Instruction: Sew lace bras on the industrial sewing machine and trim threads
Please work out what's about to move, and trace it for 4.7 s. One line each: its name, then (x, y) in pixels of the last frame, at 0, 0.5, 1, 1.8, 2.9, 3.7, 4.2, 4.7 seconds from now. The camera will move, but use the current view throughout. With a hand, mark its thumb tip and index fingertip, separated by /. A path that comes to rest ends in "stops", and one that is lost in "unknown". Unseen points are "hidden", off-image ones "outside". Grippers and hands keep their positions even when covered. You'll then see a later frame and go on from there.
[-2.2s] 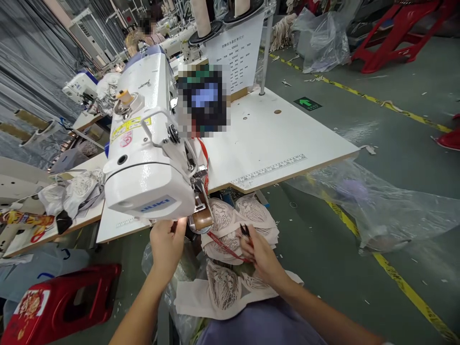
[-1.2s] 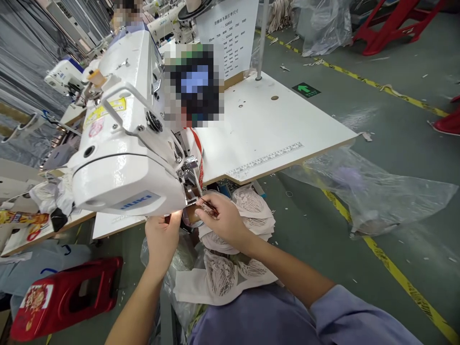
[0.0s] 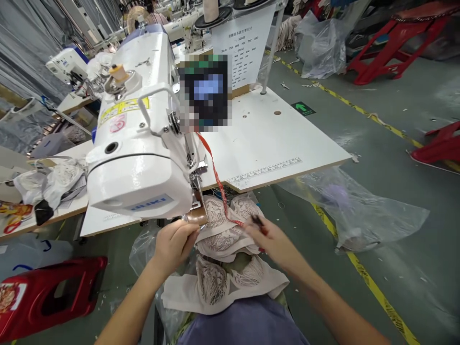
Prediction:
black thread snips on a red ribbon: (258, 223) (224, 224) (235, 232) hidden hidden hidden hidden hidden
left hand: (195, 230)/(198, 229) (207, 257)/(215, 247) (194, 224)/(196, 228) (185, 213)/(187, 226) (188, 209)/(183, 221) (172, 260)/(178, 252) unknown
right hand: (246, 223)/(248, 227) (207, 226)/(221, 238) (238, 220)/(228, 234) (270, 212)/(270, 205) (209, 209)/(199, 204) (212, 192)/(210, 196) (206, 107)/(216, 93) (215, 111)/(222, 107)

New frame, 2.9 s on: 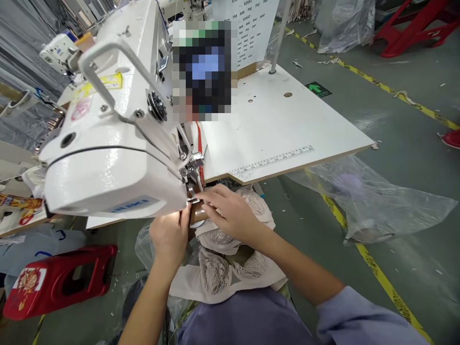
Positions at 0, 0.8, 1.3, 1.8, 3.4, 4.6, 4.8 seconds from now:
pale pink lace bra: (229, 274) (229, 274) (229, 274) (229, 274) (219, 239) (221, 235) (225, 238)
left hand: (186, 205)/(182, 216) (172, 255)/(177, 247) unknown
right hand: (207, 205)/(197, 199) (211, 186)/(209, 191) (205, 91)/(216, 75) (214, 96)/(222, 91) (194, 208)/(204, 210) (230, 241)/(237, 254) (236, 241)/(243, 259)

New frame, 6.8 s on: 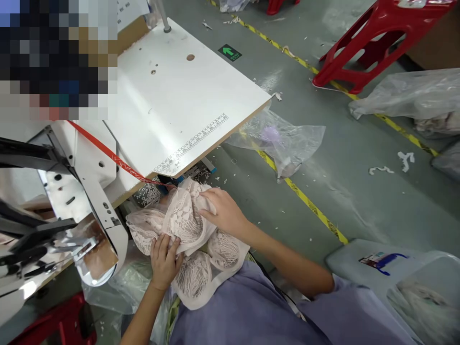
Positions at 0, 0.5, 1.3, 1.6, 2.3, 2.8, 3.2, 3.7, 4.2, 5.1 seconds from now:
pale pink lace bra: (175, 220) (174, 219) outside (88, 322) (126, 290) (99, 316) (91, 321) (108, 303) (122, 292) (125, 288)
left hand: (180, 248)/(178, 240) (181, 246)/(181, 237) (87, 304)/(98, 304) (83, 276)/(103, 268) (83, 269)/(102, 270) (82, 272)/(93, 252) (71, 275)/(84, 248) (74, 265)/(87, 265) (81, 264)/(89, 260) (75, 270)/(86, 268)
right hand: (199, 211)/(199, 198) (199, 210)/(201, 210) (101, 297)/(124, 290) (106, 246)/(128, 235) (24, 69)/(52, 57) (102, 282)/(128, 253) (104, 269)/(133, 262) (105, 256)/(129, 253) (106, 262)/(129, 254) (103, 266)/(139, 254)

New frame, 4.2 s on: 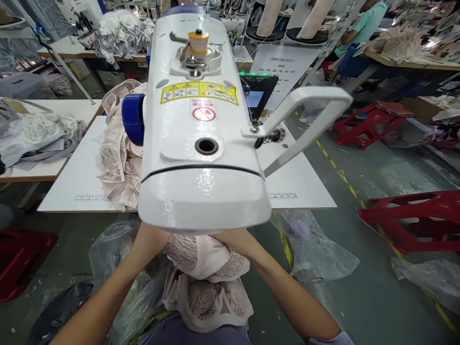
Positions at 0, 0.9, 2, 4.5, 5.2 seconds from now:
pale pink lace bra: (208, 301) (208, 301) outside (210, 249) (230, 284)
left hand: (179, 216)/(180, 217) (177, 217)/(179, 221) outside (168, 210)/(164, 213) (186, 272)/(190, 251)
right hand: (203, 228)/(209, 234) (210, 229)/(221, 240) (225, 341)/(222, 329) (229, 222)/(216, 217) (229, 256)/(228, 257)

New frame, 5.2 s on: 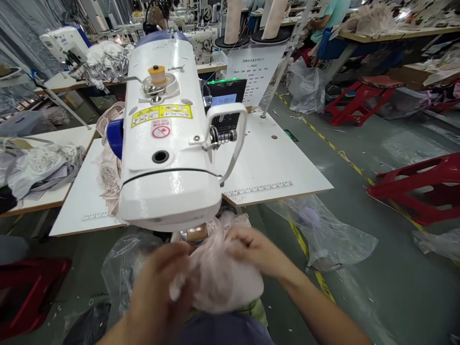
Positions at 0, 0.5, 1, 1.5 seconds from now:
pale pink lace bra: (221, 272) (204, 257) (204, 256) (212, 254)
left hand: (187, 270)/(187, 250) (181, 226)/(182, 235) (176, 224)/(178, 224) (193, 273)/(175, 244)
right hand: (226, 250)/(226, 252) (198, 226)/(214, 235) (199, 225)/(207, 229) (214, 223)/(225, 234)

